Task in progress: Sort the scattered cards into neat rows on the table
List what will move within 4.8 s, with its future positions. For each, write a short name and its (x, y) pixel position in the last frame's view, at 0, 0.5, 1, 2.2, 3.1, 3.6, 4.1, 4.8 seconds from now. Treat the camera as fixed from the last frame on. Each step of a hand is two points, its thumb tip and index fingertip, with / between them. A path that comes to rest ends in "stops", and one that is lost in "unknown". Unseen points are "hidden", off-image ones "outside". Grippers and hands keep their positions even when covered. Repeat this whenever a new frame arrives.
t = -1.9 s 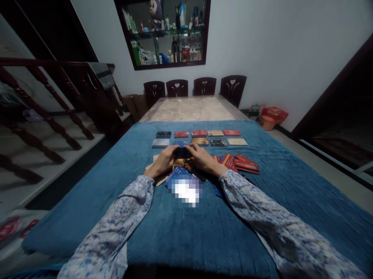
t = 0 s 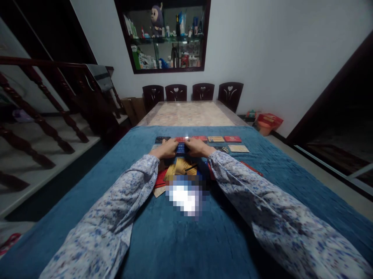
left hand: (174, 153)/(179, 149) (172, 154)/(176, 153) (174, 154)/(178, 153) (175, 156)/(178, 157) (183, 167)/(185, 160) (185, 170)/(181, 171) (183, 169)/(179, 172) (179, 164)/(182, 166)
right hand: (190, 153)/(185, 148) (189, 153)/(186, 151) (190, 153)/(185, 151) (190, 153)/(185, 152) (193, 163)/(188, 160) (192, 168)/(188, 166) (192, 167)/(187, 166) (193, 159)/(189, 160)

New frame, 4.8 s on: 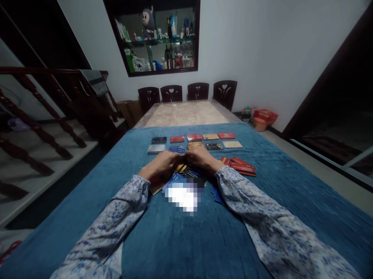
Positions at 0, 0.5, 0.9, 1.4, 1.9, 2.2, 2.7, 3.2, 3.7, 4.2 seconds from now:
stack of gold cards: (181, 160) (181, 158) (180, 155) (179, 156) (180, 153) (180, 153) (180, 155) (179, 155) (180, 155) (181, 152)
left hand: (174, 163)/(178, 165) (171, 162)/(180, 161) (174, 156)/(179, 158) (173, 155)/(177, 156) (173, 156)/(178, 155) (173, 154)/(178, 149) (172, 158)/(179, 151) (172, 159)/(179, 155) (172, 160)/(179, 151) (175, 157)/(181, 147)
right hand: (188, 157)/(185, 158) (187, 154)/(186, 156) (183, 152)/(182, 152) (186, 158)/(183, 156) (186, 155)/(184, 155) (187, 152)/(185, 153) (185, 153)/(182, 151) (187, 156)/(181, 152) (186, 157)/(179, 150) (187, 155)/(182, 147)

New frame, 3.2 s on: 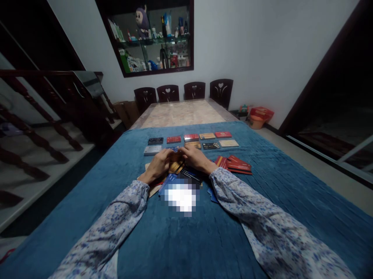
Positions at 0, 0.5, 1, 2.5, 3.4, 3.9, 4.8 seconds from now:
stack of gold cards: (176, 156) (177, 156) (177, 152) (191, 143) stops
left hand: (169, 160)/(175, 156) (169, 161)/(176, 151) (172, 158)/(178, 148) (185, 150)/(187, 148) (184, 151)/(189, 147) (184, 150)/(189, 148) (183, 160)/(182, 164)
right hand: (184, 156)/(177, 152) (183, 158)/(175, 151) (184, 156)/(178, 147) (199, 147)/(196, 147) (200, 148)/(195, 147) (200, 148)/(195, 148) (195, 147)/(194, 146)

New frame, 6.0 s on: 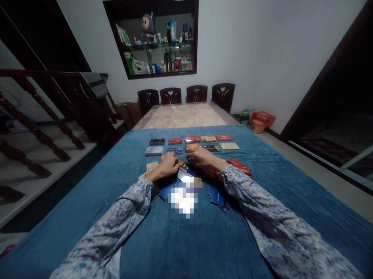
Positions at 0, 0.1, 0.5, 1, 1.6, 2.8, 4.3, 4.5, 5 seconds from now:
stack of black cards: (186, 174) (183, 172) (177, 173) (174, 172) (175, 170) (177, 160) stops
left hand: (179, 163)/(177, 168) (175, 162)/(174, 166) (170, 166)/(174, 165) (167, 175)/(176, 168) (169, 170)/(174, 170) (170, 165)/(174, 163) (170, 164)/(174, 160) (168, 164)/(173, 157) (167, 166)/(173, 157)
right hand: (189, 163)/(185, 160) (187, 165)/(184, 162) (182, 171)/(179, 168) (177, 180)/(179, 170) unknown

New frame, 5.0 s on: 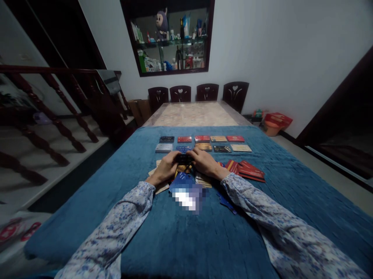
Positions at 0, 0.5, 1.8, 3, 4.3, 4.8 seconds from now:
stack of black cards: (185, 159) (184, 157) (175, 149) (166, 137) stops
left hand: (175, 163)/(182, 155) (175, 162)/(183, 152) (169, 155)/(175, 147) (160, 142)/(165, 140) stops
right hand: (193, 160)/(185, 154) (192, 163)/(183, 152) (183, 156)/(180, 149) (173, 142)/(171, 139) unknown

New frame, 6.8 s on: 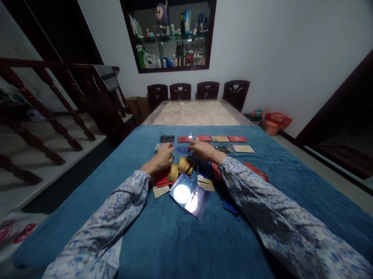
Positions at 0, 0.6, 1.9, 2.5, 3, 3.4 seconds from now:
left hand: (170, 155)/(176, 153) (183, 168)/(184, 173) (181, 168)/(181, 173) (175, 163)/(185, 160) (175, 161)/(183, 155) (175, 163)/(183, 155)
right hand: (194, 153)/(188, 153) (196, 164)/(185, 165) (191, 163)/(187, 165) (192, 157)/(188, 159) (193, 157)/(187, 153) (192, 159)/(186, 154)

